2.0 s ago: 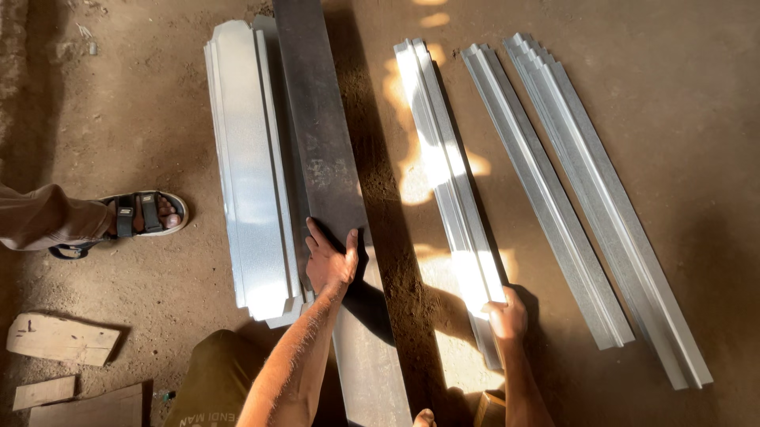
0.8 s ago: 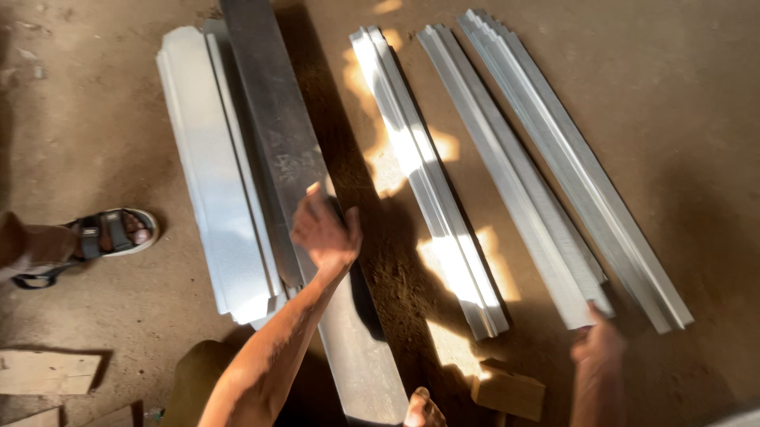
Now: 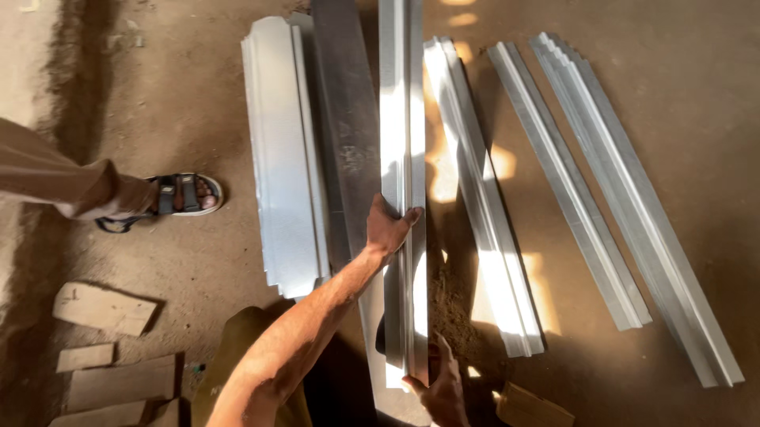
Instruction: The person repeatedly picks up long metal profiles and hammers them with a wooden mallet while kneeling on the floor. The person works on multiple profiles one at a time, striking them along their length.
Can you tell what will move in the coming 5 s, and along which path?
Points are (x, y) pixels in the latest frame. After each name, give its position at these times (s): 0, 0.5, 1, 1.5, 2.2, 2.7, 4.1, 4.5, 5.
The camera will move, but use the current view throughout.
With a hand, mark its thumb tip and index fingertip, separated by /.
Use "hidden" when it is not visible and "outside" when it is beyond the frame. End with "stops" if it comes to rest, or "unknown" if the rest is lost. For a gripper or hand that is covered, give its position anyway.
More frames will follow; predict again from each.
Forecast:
long ribbed metal profile: (404, 190) (394, 207) (399, 209) (396, 217) (399, 251) (403, 255) (407, 207) (401, 197) (403, 210)
wooden mallet: (534, 409) (534, 409) (534, 409) (534, 409) (558, 404) (509, 415) hidden (470, 90) (573, 15)
left hand: (418, 205)/(396, 194) (422, 187)/(368, 157) (424, 196)/(392, 164) (420, 201)/(379, 168) (465, 299)/(436, 296) (469, 301)/(442, 298) (370, 88)/(341, 100) (364, 66)/(347, 92) (363, 73)/(347, 101)
right hand: (399, 377)/(434, 331) (428, 373)/(451, 343) (443, 375)/(455, 356) (432, 373)/(450, 350) outside outside unknown

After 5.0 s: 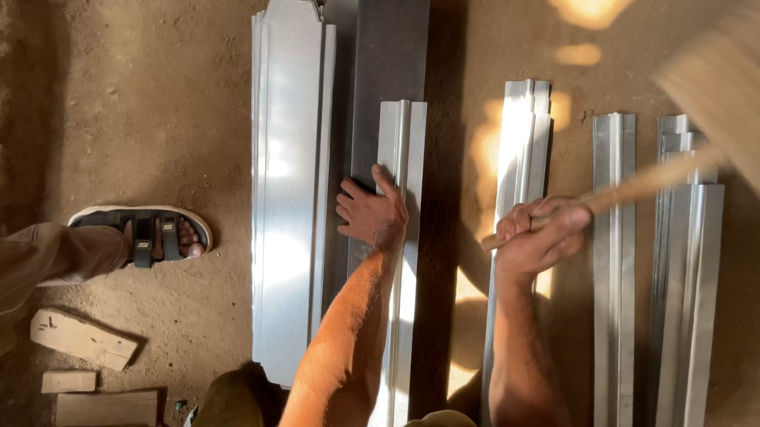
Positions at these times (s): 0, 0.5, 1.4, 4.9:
wooden mallet: (718, 95) (503, 114) (533, 219) outside
right hand: (546, 198)/(511, 214) (505, 220)/(491, 240) (494, 308)/(487, 320) outside

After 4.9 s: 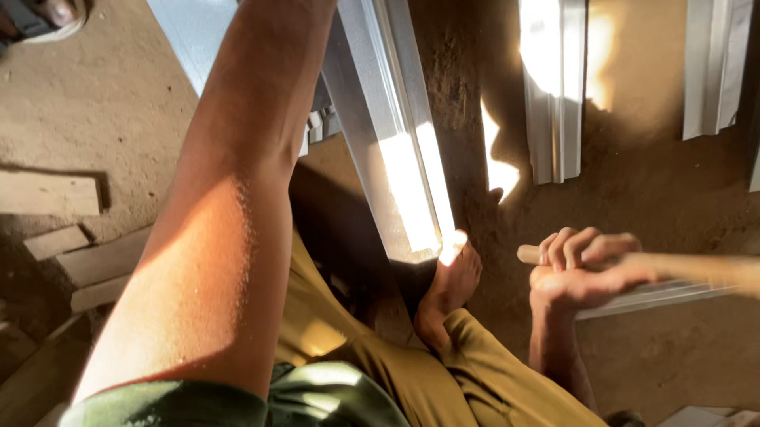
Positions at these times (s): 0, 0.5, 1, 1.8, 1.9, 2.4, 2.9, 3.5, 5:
long ribbed metal profile: hidden hidden (398, 98) (398, 103) (391, 101) (478, 63) hidden outside (359, 51)
wooden mallet: (724, 270) (544, 190) (734, 255) (590, 261) (605, 269) hidden hidden hidden (553, 223)
right hand: (576, 251)/(546, 248) (529, 259)/(519, 265) (617, 326)/(582, 309) (498, 298)/(500, 300) (516, 323)/(517, 318) (473, 210)/(499, 188) (416, 165)/(461, 118) (392, 179)/(425, 141) (511, 272)/(524, 273)

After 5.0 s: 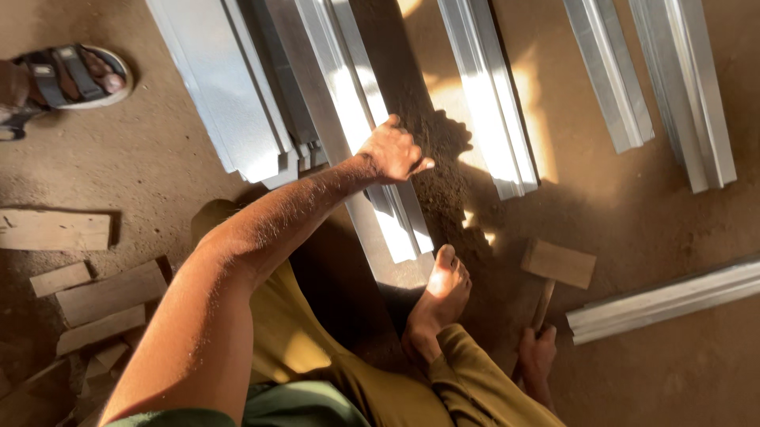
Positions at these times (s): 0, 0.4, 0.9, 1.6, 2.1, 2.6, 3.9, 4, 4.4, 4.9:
long ribbed metal profile: (359, 107) (360, 119) (361, 124) (364, 116) (335, 42) (334, 3) outside stops
wooden mallet: (558, 264) (501, 243) (525, 249) (549, 230) (525, 195) outside outside outside outside outside
left hand: (432, 165)/(393, 167) (432, 154)/(400, 160) (432, 153)/(398, 164) (429, 153)/(400, 162) (395, 75)/(379, 57) outside outside outside outside outside
right hand: (526, 321)/(540, 322) (507, 330)/(510, 346) (495, 326)/(497, 330) (512, 317)/(505, 323) (448, 247)/(445, 257) (438, 23)/(426, 38) outside outside outside outside

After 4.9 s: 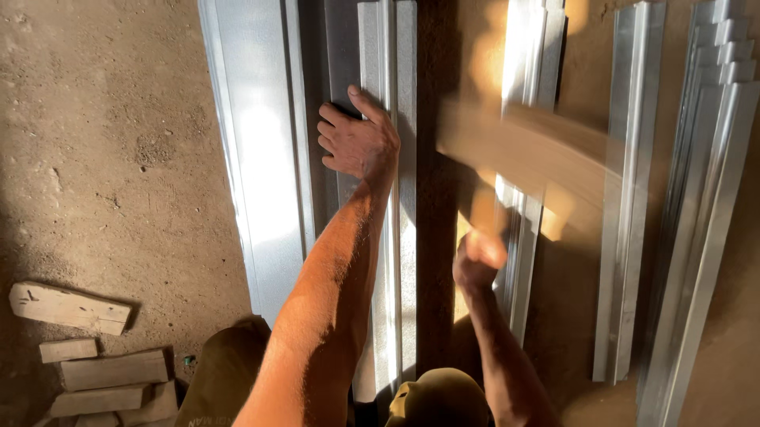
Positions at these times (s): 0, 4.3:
wooden mallet: (534, 154) outside
right hand: (503, 230)/(487, 242) outside

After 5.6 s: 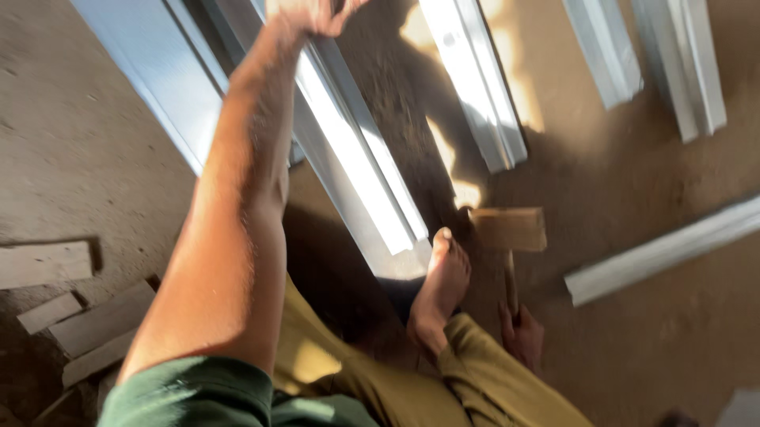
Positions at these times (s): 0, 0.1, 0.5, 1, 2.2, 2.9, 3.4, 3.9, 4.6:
long ribbed metal profile: hidden hidden (313, 34) outside outside stops
long ribbed metal profile: (601, 47) (601, 47) (601, 47) (601, 47) outside outside outside (245, 43) (314, 103)
wooden mallet: (508, 230) (526, 226) stops
right hand: (504, 299)/(512, 307) (503, 280)/(521, 273) (387, 174)/(393, 149) (498, 108)/(502, 92) (637, 78)/(626, 90) (459, 169)/(458, 166) (377, 219)/(404, 155) (381, 213)/(405, 172) (421, 229)/(437, 203)

